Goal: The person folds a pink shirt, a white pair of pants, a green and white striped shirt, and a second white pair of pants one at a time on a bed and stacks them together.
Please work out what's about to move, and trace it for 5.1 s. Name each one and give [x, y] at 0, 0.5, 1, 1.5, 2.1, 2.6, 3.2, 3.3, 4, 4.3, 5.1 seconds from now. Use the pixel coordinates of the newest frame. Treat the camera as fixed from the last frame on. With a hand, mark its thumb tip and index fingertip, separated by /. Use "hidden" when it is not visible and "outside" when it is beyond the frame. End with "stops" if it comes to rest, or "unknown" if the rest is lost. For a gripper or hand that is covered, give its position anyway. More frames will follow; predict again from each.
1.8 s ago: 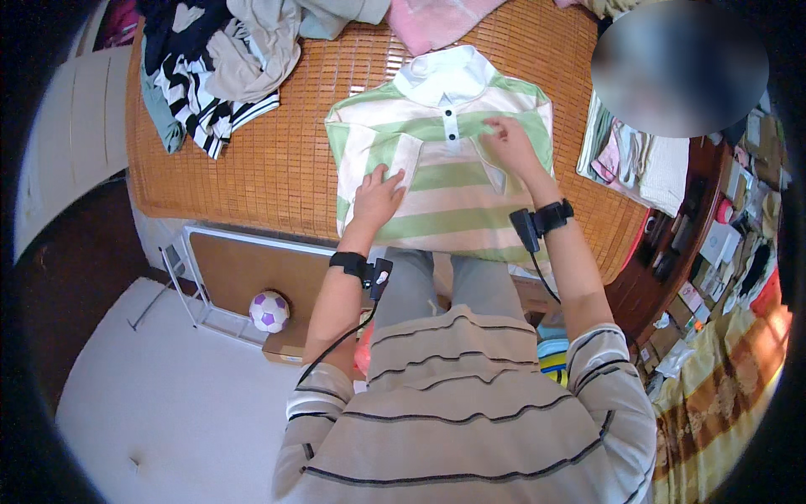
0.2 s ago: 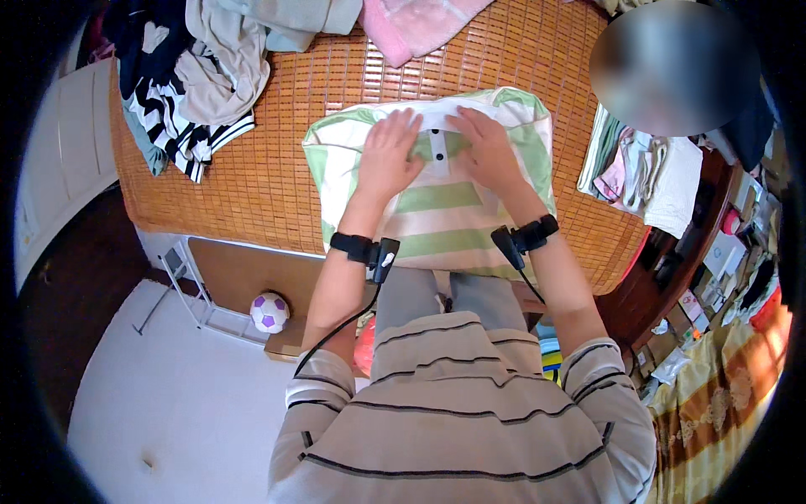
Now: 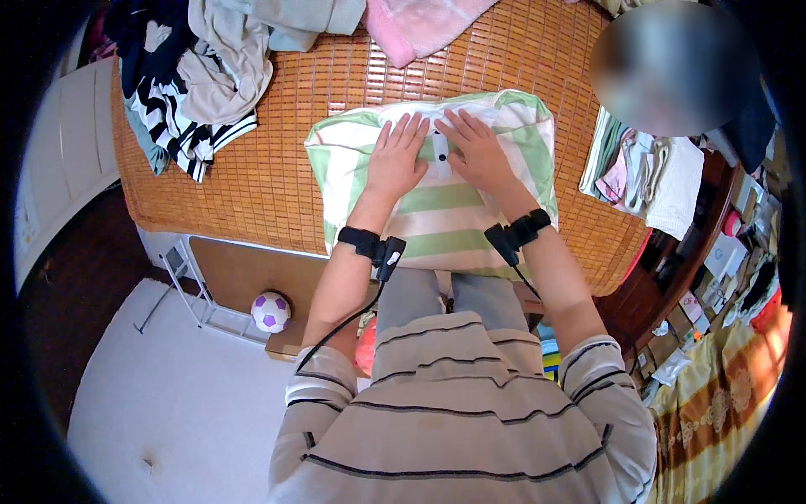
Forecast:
green and white striped shirt: [433, 189] [437, 191] [437, 191] [438, 190] [448, 226] [450, 242] [454, 260] [459, 267] [430, 179] [424, 174] [468, 170]
left hand: [423, 162]/[427, 120] [396, 166]/[379, 128] [329, 249]/[324, 246] [365, 252]/[361, 244] [386, 305]/[383, 294] [366, 312]/[371, 303] [375, 328]/[375, 320] [364, 324]/[358, 311] [252, 200]/[267, 185] [333, 200]/[318, 175] [407, 247]/[394, 205]
right hand: [455, 152]/[441, 124] [488, 179]/[485, 151] [544, 280]/[567, 276] [534, 271]/[534, 271] [546, 299]/[536, 292] [555, 300]/[543, 299] [570, 313]/[568, 304] [587, 294]/[586, 289] [605, 124]/[603, 107] [510, 176]/[519, 158] [527, 209]/[519, 180]

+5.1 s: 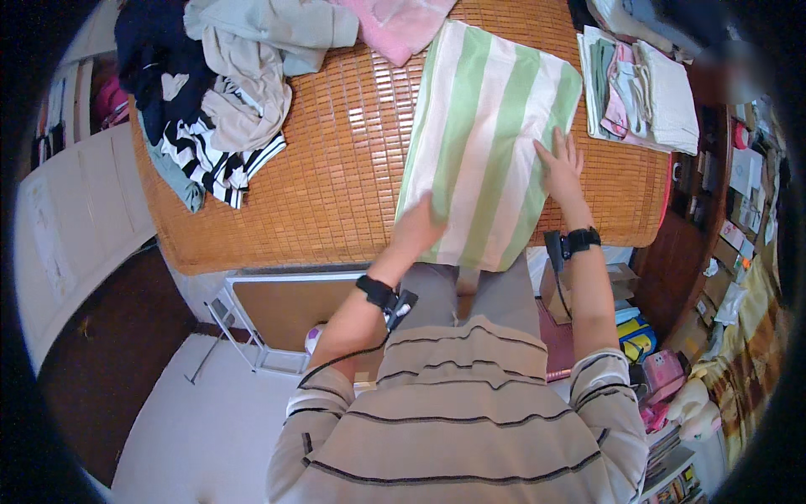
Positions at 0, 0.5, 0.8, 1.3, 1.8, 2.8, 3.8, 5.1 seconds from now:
green and white striped shirt: [485, 145] [489, 150] [493, 152] [522, 155] [514, 150] [513, 178] [499, 166] [491, 197]
left hand: [448, 230]/[427, 195] [438, 157]/[417, 134] [446, 152]/[444, 142] [445, 124]/[451, 123] [418, 208]/[424, 205] [457, 187]/[439, 163] [430, 166]/[417, 164] [440, 241]/[416, 242]
right hand: [549, 170]/[533, 145] [537, 179]/[548, 185] [547, 181]/[547, 185] [599, 167]/[582, 165] [593, 216]/[585, 222] [576, 183]/[570, 180] [554, 189]/[557, 181] [545, 247]/[552, 250]

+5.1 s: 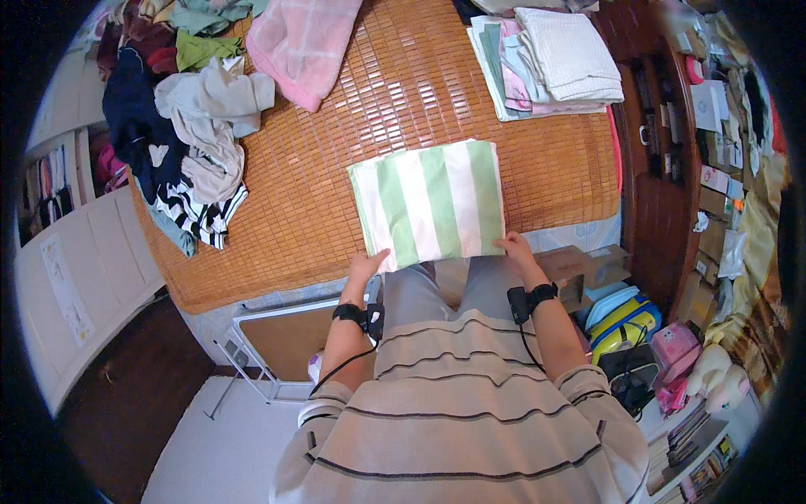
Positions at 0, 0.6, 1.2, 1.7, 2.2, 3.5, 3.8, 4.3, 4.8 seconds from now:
green and white striped shirt: [429, 204] [469, 204] [594, 41] [554, 61] [556, 54] stops
left hand: [388, 253]/[372, 259] [386, 250]/[391, 249] [535, 92]/[512, 65] [517, 85]/[480, 71] [568, 78]/[553, 42] [398, 231]/[404, 235] [394, 197]/[402, 194] [314, 255]/[319, 254] [251, 239]/[257, 236]
right hand: [496, 241]/[504, 243] [541, 210]/[517, 185] [666, 110]/[653, 73] [605, 73]/[597, 74] [598, 62]/[602, 44] [610, 224]/[607, 227] [611, 190]/[608, 193] [577, 216]/[574, 218] [547, 240]/[545, 243]

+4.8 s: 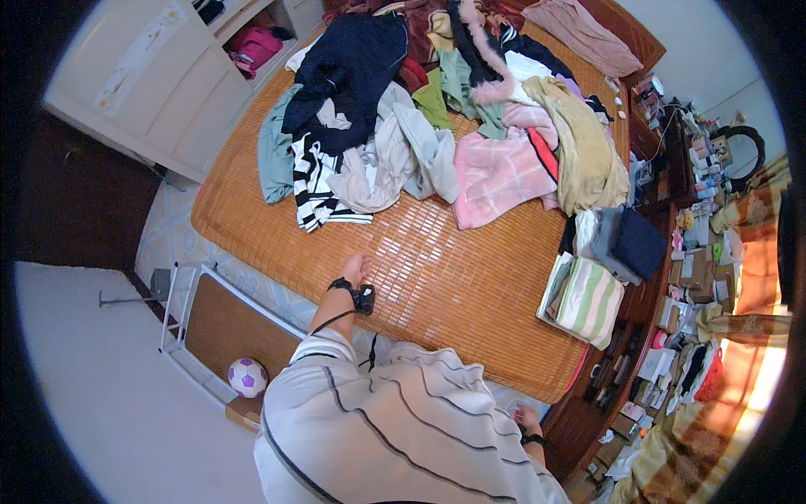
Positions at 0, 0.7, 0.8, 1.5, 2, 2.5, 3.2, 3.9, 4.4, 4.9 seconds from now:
off-white drawstring pants: [375, 169] [402, 181] [396, 183] [438, 264] [498, 307] [538, 331] [566, 373] [617, 388] [615, 368] [641, 369]
left hand: [361, 251]/[366, 254] [385, 206]/[384, 206] [398, 221]/[398, 219] [472, 345]/[483, 345] [455, 296]/[462, 303] [499, 271]/[508, 269] [606, 380]/[626, 355] [697, 392]/[703, 379] [703, 313]/[706, 299] [687, 261]/[682, 252]
right hand: [519, 404]/[514, 406] [544, 414]/[542, 415] [547, 387]/[545, 388] [453, 304]/[456, 298] [514, 323]/[508, 303] [569, 353]/[570, 337] [553, 370]/[575, 337] [582, 383]/[613, 355] [658, 378]/[672, 368] [718, 394]/[727, 388]

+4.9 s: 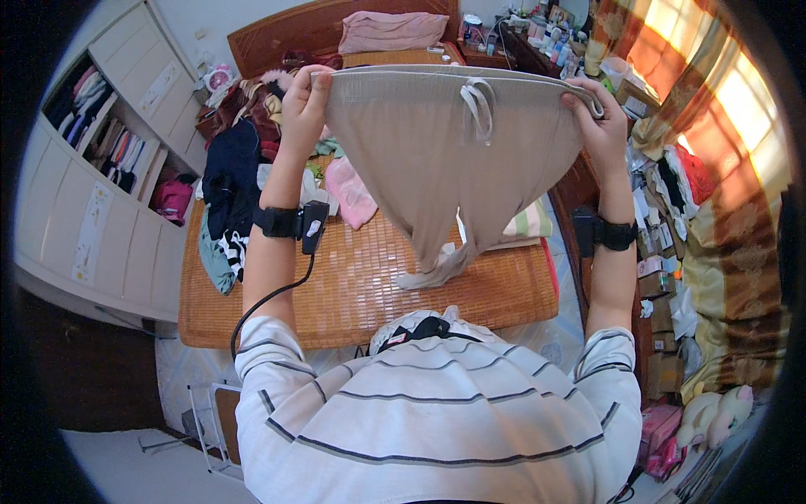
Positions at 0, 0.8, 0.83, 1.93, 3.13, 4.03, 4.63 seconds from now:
off-white drawstring pants: [447, 164] [466, 190] [469, 191] [463, 222] [463, 234] [440, 224] [442, 229]
left hand: [322, 75]/[334, 76] [387, 156]/[412, 140] [390, 161]/[416, 145] [405, 188]/[421, 181] [452, 229]/[457, 221] [437, 172]/[438, 166] [441, 163]/[447, 165]
right hand: [570, 97]/[569, 82] [553, 113]/[564, 110] [553, 115]/[565, 112] [513, 178]/[537, 175] [494, 193]/[511, 189] [452, 213]/[465, 207] [447, 216]/[463, 202]

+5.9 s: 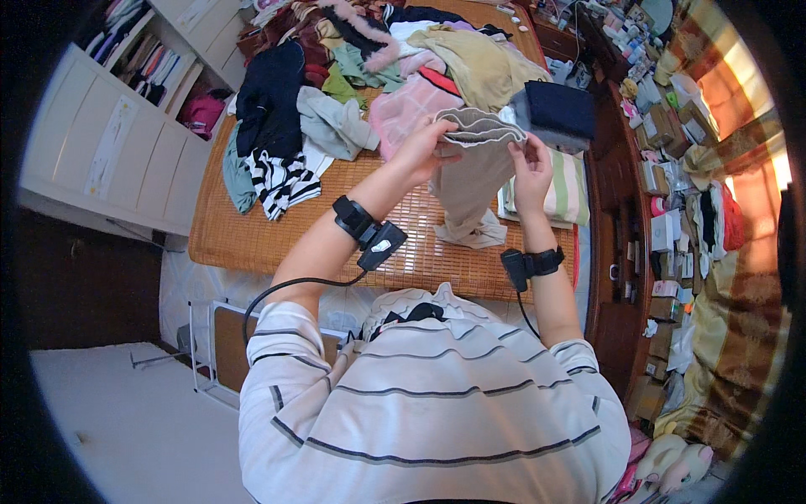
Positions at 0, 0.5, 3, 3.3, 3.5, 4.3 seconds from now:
off-white drawstring pants: [471, 176] [488, 106] hidden [501, 136] [470, 119] [492, 50]
left hand: [453, 122]/[454, 121] [447, 24]/[458, 8] unknown
right hand: [514, 145]/[521, 133] [566, 23]/[567, 8] unknown

